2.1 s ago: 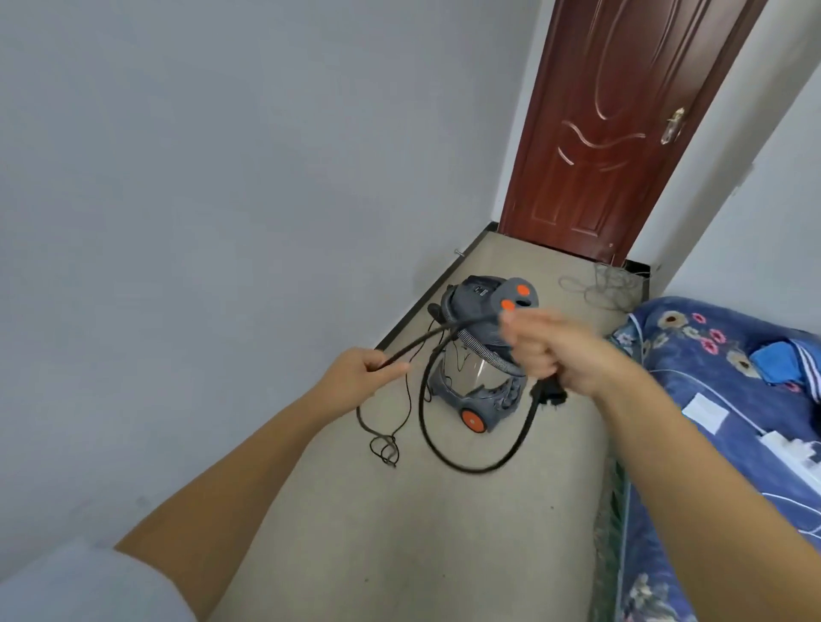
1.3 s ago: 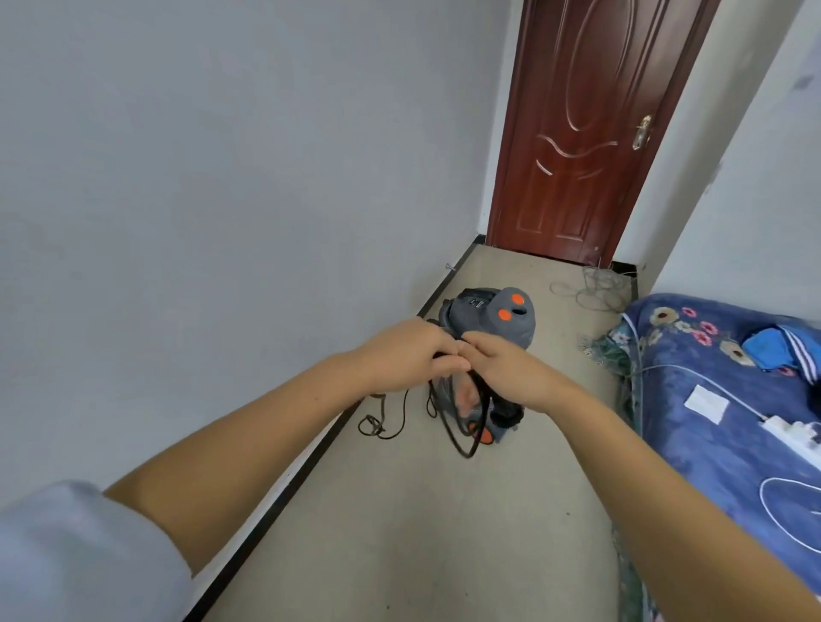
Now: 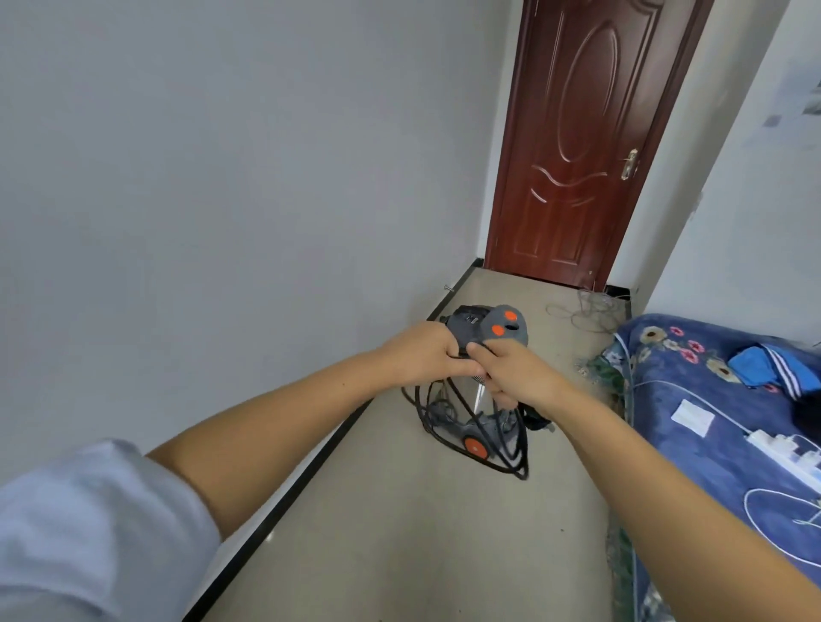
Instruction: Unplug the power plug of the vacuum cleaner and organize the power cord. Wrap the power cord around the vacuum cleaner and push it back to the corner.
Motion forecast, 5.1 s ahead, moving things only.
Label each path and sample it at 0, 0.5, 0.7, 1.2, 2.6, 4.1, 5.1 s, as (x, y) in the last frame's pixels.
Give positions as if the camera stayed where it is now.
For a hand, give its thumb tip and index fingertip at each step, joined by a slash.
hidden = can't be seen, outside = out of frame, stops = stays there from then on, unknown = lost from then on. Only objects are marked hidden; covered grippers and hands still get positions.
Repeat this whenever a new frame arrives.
black power cord with plug: (481, 423) (513, 305) (539, 311) (495, 358) (549, 280) (486, 262) (490, 343)
left hand: (483, 367)/(439, 369) (406, 395)/(394, 407) (406, 414)/(405, 427) (496, 398)/(495, 422) (465, 350)/(462, 356) (494, 262)/(500, 258) (492, 328)/(493, 335)
right hand: (466, 343)/(483, 371) (561, 234)/(571, 274) (585, 241)/(597, 266) (495, 325)/(493, 345) (562, 249)/(555, 255) (475, 261)/(495, 269) (488, 352)/(500, 355)

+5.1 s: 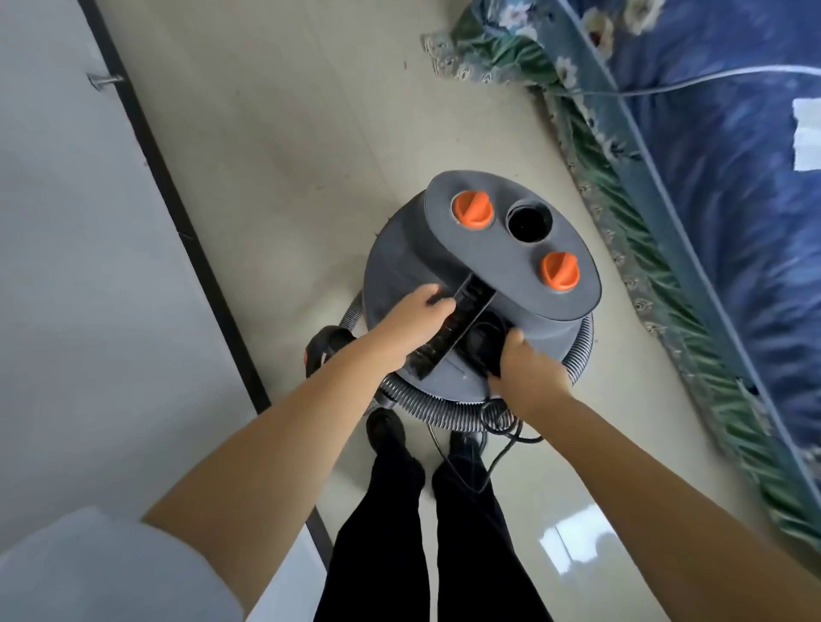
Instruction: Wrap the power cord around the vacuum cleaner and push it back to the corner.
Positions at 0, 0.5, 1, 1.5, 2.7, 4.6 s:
grey canister vacuum cleaner with orange knobs: (475, 298) (475, 298) (475, 298) (475, 298) (457, 292) (434, 103)
black power cord with plug: (488, 353) (475, 357) (467, 342) (445, 339) (439, 339) (431, 90)
left hand: (449, 301)/(452, 297) (443, 303)/(447, 279) (419, 285)/(417, 289) (402, 266)/(394, 256) (438, 317)/(416, 302) (387, 80)/(373, 127)
right hand: (491, 366)/(513, 341) (456, 349)/(475, 310) (505, 356)/(515, 330) (495, 332)/(502, 359) (500, 308)/(515, 265) (447, 17)/(461, 9)

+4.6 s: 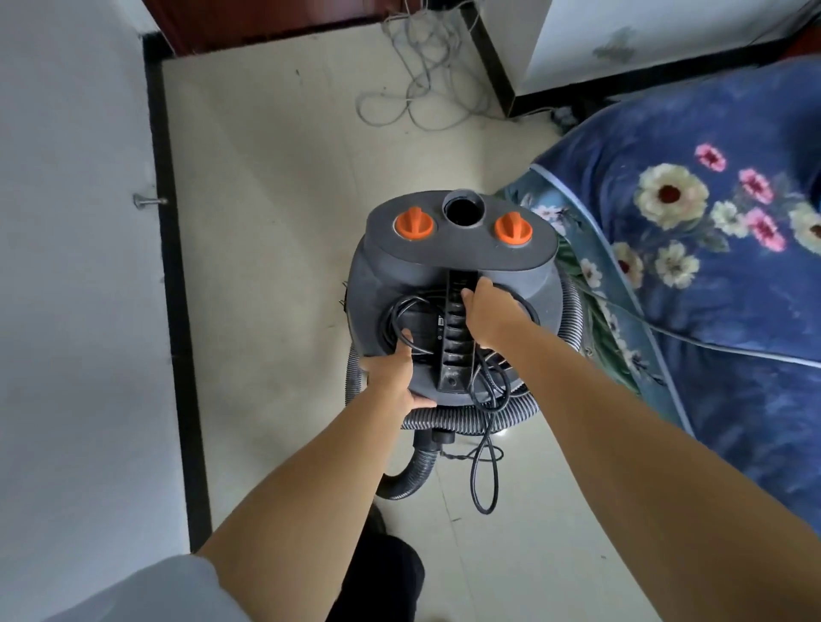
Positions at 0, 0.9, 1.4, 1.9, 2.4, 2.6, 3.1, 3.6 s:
grey canister vacuum cleaner with orange knobs: (458, 308) (476, 52) outside outside outside outside outside outside
black power cord with plug: (457, 349) (450, 91) outside outside outside outside outside outside
left hand: (411, 326)/(389, 353) (422, 51)/(401, 76) outside outside outside outside outside outside

